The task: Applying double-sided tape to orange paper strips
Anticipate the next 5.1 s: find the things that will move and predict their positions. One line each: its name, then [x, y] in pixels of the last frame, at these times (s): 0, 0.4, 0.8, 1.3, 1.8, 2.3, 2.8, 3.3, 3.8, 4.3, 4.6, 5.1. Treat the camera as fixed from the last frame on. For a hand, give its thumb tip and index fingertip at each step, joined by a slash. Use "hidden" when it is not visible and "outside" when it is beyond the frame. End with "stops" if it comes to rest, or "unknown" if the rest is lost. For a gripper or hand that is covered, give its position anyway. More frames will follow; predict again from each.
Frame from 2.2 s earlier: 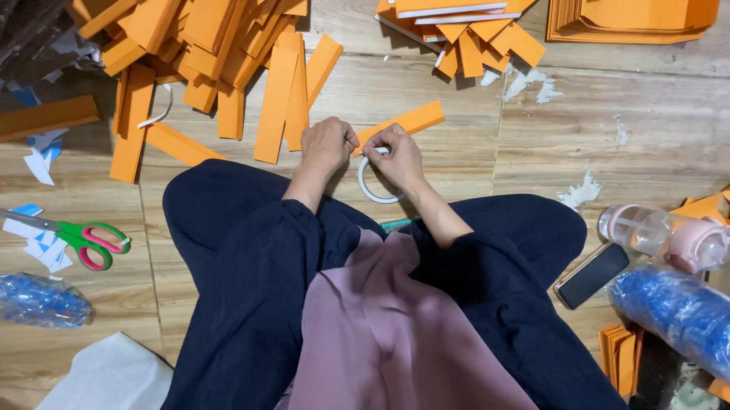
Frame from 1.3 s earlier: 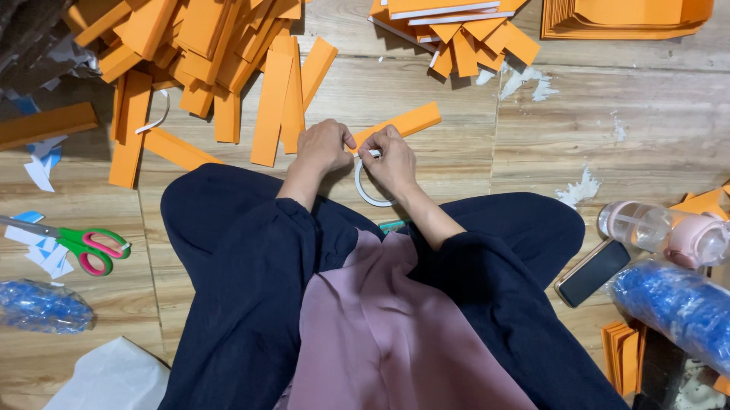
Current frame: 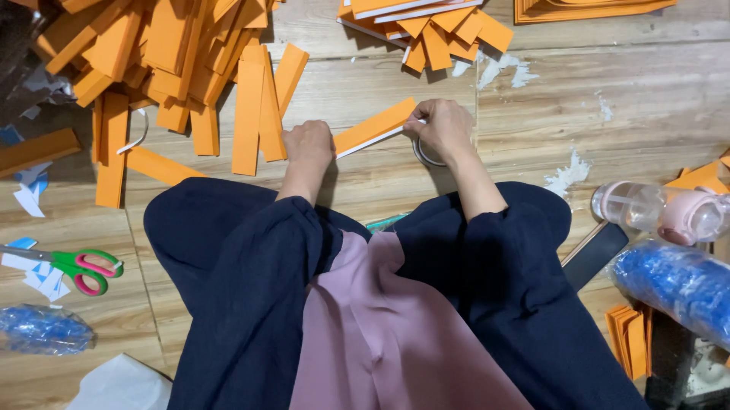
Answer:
white double-sided tape roll: [433, 143] [443, 140] [445, 143] [443, 145] [442, 146] [441, 146] [440, 146] [442, 145] [417, 163] [422, 159] [448, 131] [430, 211]
folded orange paper strip: [374, 128] [376, 127] [377, 127] [377, 127] [377, 127] [377, 127] [376, 127] [375, 128] [347, 139] [346, 134] [346, 133] [334, 140]
left hand: [327, 154]/[323, 144] [328, 154]/[327, 148] [327, 154]/[319, 139] [326, 154]/[321, 140] [327, 154]/[319, 138] [324, 153]/[318, 139] [325, 155]/[318, 140] [325, 155]/[320, 147] [395, 183]/[372, 134] [410, 178]/[395, 129] [411, 182]/[394, 132] [372, 148]/[358, 141]
right hand: [409, 126]/[414, 124] [419, 121]/[424, 118] [425, 118]/[427, 117] [424, 115]/[427, 113] [424, 114]/[426, 113] [424, 114]/[427, 113] [422, 114]/[426, 113] [420, 114]/[425, 115] [398, 130]/[402, 132] [397, 130]/[403, 131] [400, 120]/[402, 117] [391, 172]/[399, 157]

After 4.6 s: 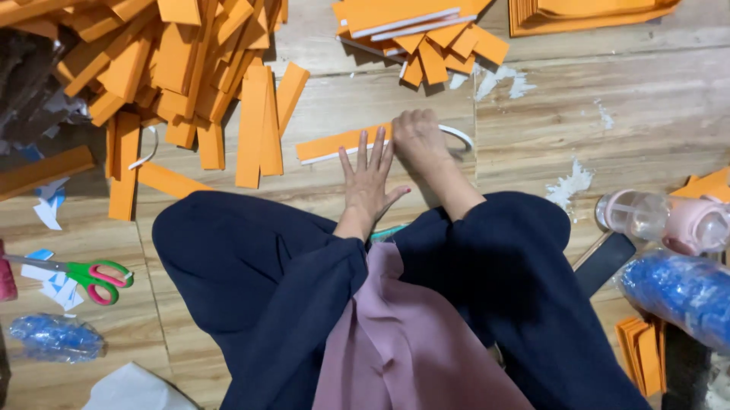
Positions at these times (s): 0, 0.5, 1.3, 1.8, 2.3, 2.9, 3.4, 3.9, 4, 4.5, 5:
white double-sided tape roll: [447, 140] [430, 218] [417, 202] [413, 198] [418, 196] [391, 199] [358, 206] stops
folded orange paper strip: [344, 143] [333, 151] [339, 64] stops
folded orange paper strip: [251, 132] [251, 132] [248, 121] [250, 121] [352, 137] [361, 148] [366, 146] [370, 153] stops
left hand: [410, 190]/[393, 142] [372, 157]/[358, 151] [249, 140]/[226, 141] [243, 151]/[232, 152] [351, 184]/[347, 156] [337, 179]/[334, 172] [332, 176]/[333, 173] stops
right hand: [399, 130]/[401, 127] [390, 181]/[398, 166] [378, 170]/[381, 154] [380, 168]/[382, 153] [389, 161]/[398, 149] [370, 182]/[372, 176] [337, 185]/[340, 181] stops

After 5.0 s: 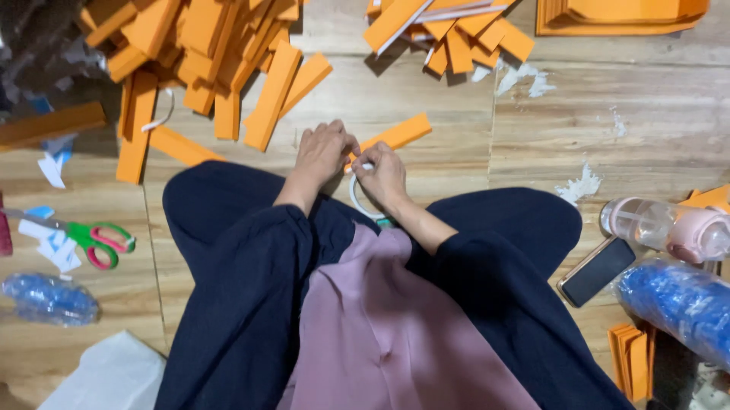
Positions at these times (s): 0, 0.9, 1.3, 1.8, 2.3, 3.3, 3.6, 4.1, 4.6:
white double-sided tape roll: [373, 192] [380, 189] [423, 165] [456, 154] [462, 155] [456, 159] [456, 160] [455, 159] [426, 173]
folded orange paper strip: [388, 140] [392, 140] [388, 139] [391, 137] [390, 139] [389, 139] [390, 138] [389, 138] [361, 131]
left hand: [348, 158]/[353, 155] [352, 158]/[358, 148] [343, 150]/[357, 139] [342, 147]/[354, 139] [340, 148]/[351, 141] [340, 153]/[349, 142] [340, 153]/[350, 142] [338, 152]/[349, 143] [410, 187]/[395, 138]
right hand: [355, 167]/[359, 167] [358, 169]/[359, 155] [400, 149]/[406, 147] [429, 135]/[434, 133] [435, 130]/[442, 130] [433, 127]/[440, 128] [433, 127]/[438, 128] [436, 126]/[438, 127] [414, 138]/[418, 138]

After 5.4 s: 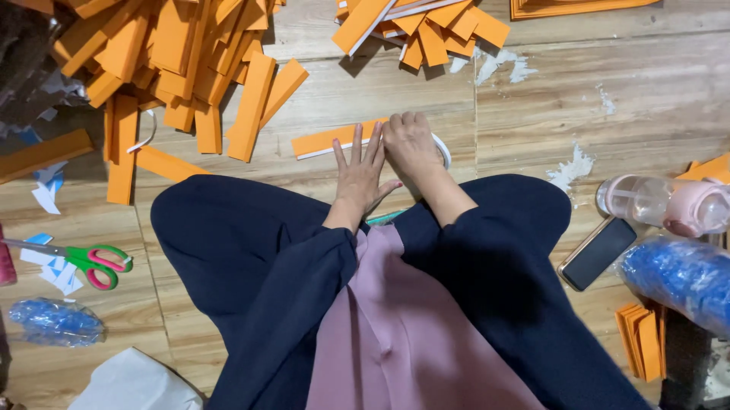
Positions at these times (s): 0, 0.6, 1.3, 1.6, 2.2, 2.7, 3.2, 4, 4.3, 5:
white double-sided tape roll: [428, 155] [414, 199] [403, 179] [415, 184] [421, 171] [387, 178] [365, 188] stops
folded orange paper strip: [340, 138] [326, 126] [332, 10] stops
folded orange paper strip: [251, 107] [251, 107] [255, 100] [271, 106] [372, 163] [371, 145] [370, 140] stops
left hand: [403, 185]/[387, 137] [360, 137]/[352, 138] [276, 128]/[243, 105] [263, 139]/[244, 132] [357, 169]/[350, 137] [346, 167]/[339, 149] [332, 161]/[332, 146] [326, 164]/[330, 148] [324, 165]/[330, 147] [321, 163]/[334, 143]
right hand: [393, 137]/[392, 133] [378, 168]/[388, 149] [377, 157]/[373, 137] [393, 160]/[396, 143] [427, 118]/[423, 129] [366, 158]/[368, 156] [341, 165]/[344, 165] [337, 165]/[342, 166] stops

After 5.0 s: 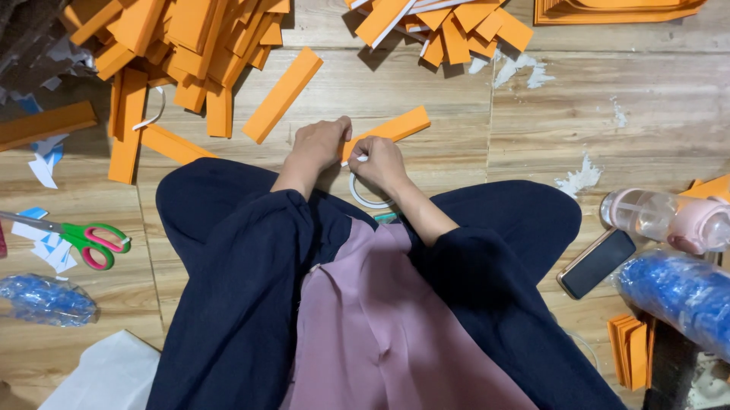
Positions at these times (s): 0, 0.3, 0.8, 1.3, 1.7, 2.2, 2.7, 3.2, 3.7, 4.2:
white double-sided tape roll: [373, 183] [371, 183] [373, 183] [429, 150] [389, 178] [413, 165] [476, 122] [471, 127] [467, 130] [464, 131]
folded orange paper strip: [384, 133] [384, 133] [385, 132] [417, 101] [394, 127] stops
left hand: [334, 155]/[348, 135] [333, 160]/[345, 139] [336, 149]/[346, 131] [334, 141]/[348, 126] [349, 164]/[359, 146] [347, 146]/[358, 138] [344, 147]/[358, 135] [343, 150]/[358, 134] stops
right hand: [350, 162]/[354, 161] [349, 160]/[354, 162] [352, 159]/[357, 160] [404, 134]/[408, 135] [363, 157]/[366, 157] [374, 149]/[375, 147] [430, 118]/[435, 114] [435, 114]/[441, 113] stops

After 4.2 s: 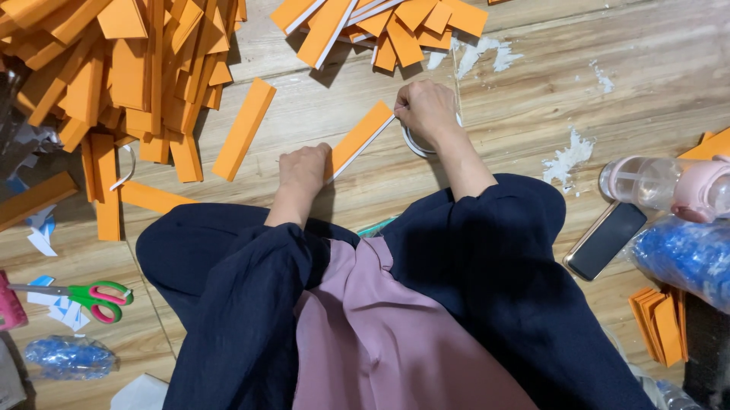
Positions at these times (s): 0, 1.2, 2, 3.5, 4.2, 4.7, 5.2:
white double-sided tape roll: [431, 131] [396, 167] [413, 145] [398, 190] [374, 193] [357, 196] [357, 197]
folded orange paper strip: [358, 142] [314, 149] [308, 165] [271, 56] stops
folded orange paper strip: [243, 129] [243, 129] [243, 129] [358, 143] [353, 141] [360, 144] [359, 144]
left hand: [316, 176]/[324, 152] [351, 190]/[304, 161] [385, 192]/[362, 143] [345, 167]/[343, 162] [323, 176]/[320, 165] stops
right hand: [399, 112]/[402, 111] [372, 139]/[378, 137] [371, 132]/[371, 125] [365, 165]/[376, 161] [349, 182]/[353, 177] [334, 181]/[336, 176] [334, 178]/[337, 177]

